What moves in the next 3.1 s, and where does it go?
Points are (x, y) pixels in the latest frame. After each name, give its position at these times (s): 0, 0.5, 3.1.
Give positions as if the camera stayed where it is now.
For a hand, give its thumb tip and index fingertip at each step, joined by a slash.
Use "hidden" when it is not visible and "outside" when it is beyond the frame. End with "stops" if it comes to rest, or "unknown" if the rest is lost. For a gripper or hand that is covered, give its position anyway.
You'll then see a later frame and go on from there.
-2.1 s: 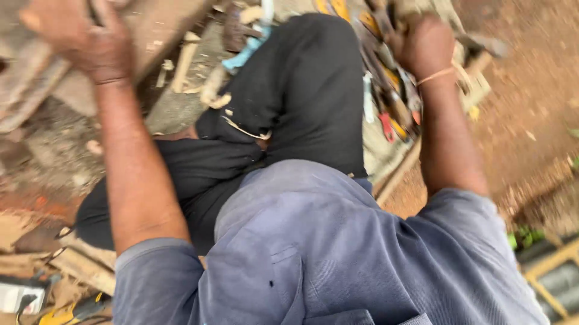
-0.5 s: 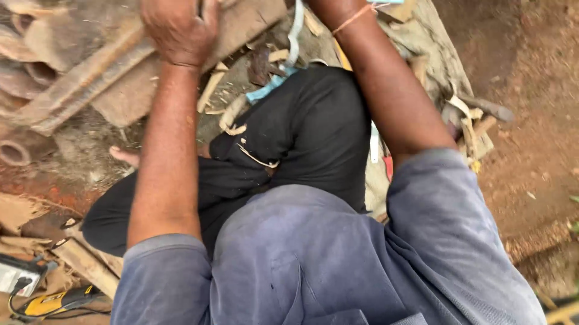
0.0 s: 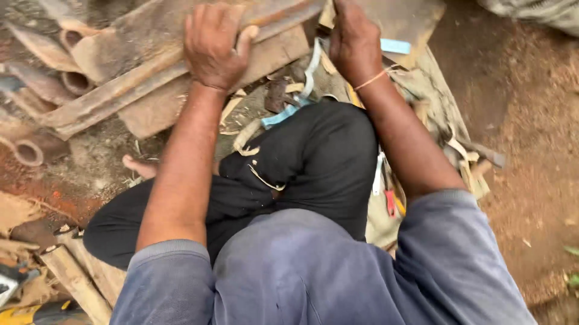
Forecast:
long rusty metal bar with bent ends: (199, 50) (179, 37) (156, 40)
left hand: (242, 23)/(231, 7) (230, 13)/outside (206, 21)/outside

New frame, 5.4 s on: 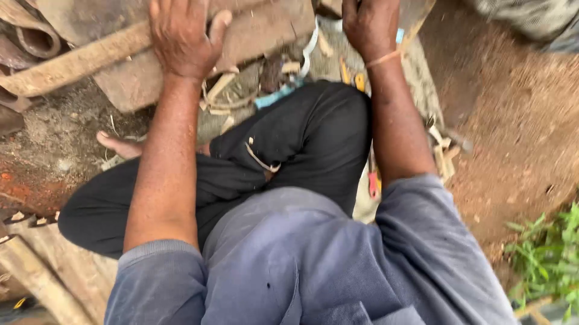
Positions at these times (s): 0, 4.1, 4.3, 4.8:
long rusty metal bar with bent ends: (167, 29) hidden hidden (153, 6)
small metal axe head: (270, 72) (270, 72) (270, 72) (262, 63)
left hand: (227, 21)/outside (205, 67)/(199, 60) (228, 93)/(225, 79) (233, 103)/(233, 93)

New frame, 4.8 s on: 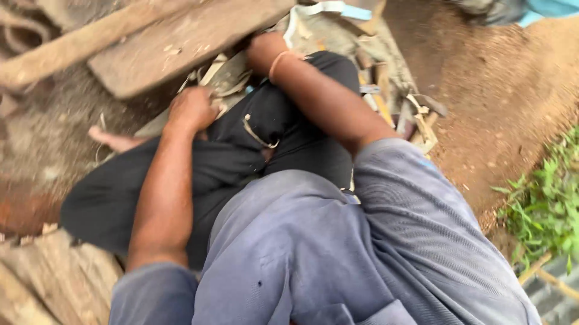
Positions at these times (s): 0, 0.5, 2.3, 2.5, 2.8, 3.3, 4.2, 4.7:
long rusty metal bar with bent ends: (140, 16) (140, 16) (167, 11) (155, 9) (152, 7) (141, 6) (157, 4) (146, 49)
small metal axe head: (246, 54) (244, 50) outside outside outside outside outside (387, 19)
left hand: (218, 108)/(217, 99) (226, 106)/(218, 95) (28, 63)/(45, 66) (16, 66)/(35, 67) (6, 63)/(31, 67) (3, 60)/(21, 61) (28, 61)/(35, 63) (265, 197)/(263, 167)
right hand: (255, 58)/(259, 58) (257, 66)/(253, 54) outside outside outside outside outside (379, 28)/outside

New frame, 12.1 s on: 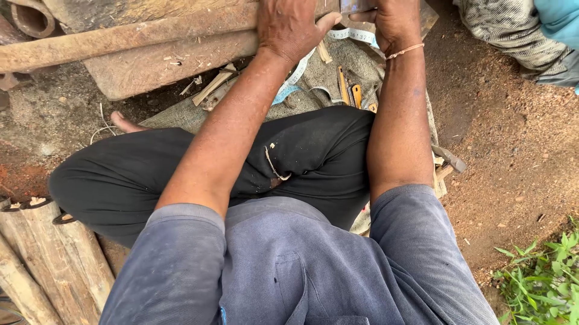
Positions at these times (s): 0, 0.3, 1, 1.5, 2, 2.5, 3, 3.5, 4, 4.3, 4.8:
long rusty metal bar with bent ends: hidden (165, 30) (163, 29) (159, 28) (160, 21) (172, 18) (170, 18) (188, 9) (180, 10) (164, 17) (167, 17)
small metal axe head: hidden (355, 5) (358, 0) outside outside outside outside (372, 3) outside outside outside

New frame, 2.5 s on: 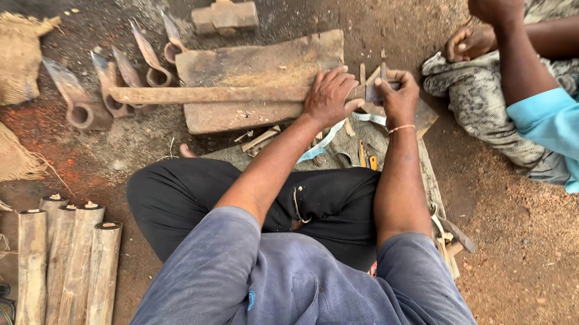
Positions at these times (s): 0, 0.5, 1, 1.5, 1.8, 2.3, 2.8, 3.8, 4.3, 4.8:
long rusty metal bar with bent ends: (237, 94) (237, 93) (249, 90) (244, 90) (230, 93) (233, 93) (231, 93) (215, 102) (227, 98) (237, 88)
small metal axe head: (378, 92) (386, 92) (374, 101) (380, 87) (370, 88) (370, 92) (369, 92) (325, 106) (351, 105) (367, 104)
left hand: (362, 104)/(353, 82) (243, 120)/(233, 91) (252, 104)/(239, 79) (248, 101)/(237, 79) (242, 105)/(233, 82) (242, 104)/(231, 84) (242, 103)/(232, 83) (243, 116)/(236, 97) (240, 110)/(237, 91) (232, 101)/(236, 85)
right hand: (377, 79)/(385, 75) (389, 79)/(398, 78) (382, 83)/(390, 82) (389, 76)/(394, 76) (382, 80)/(388, 76) (377, 79)/(381, 77) (375, 79)/(379, 76) (320, 95)/(327, 84) unknown

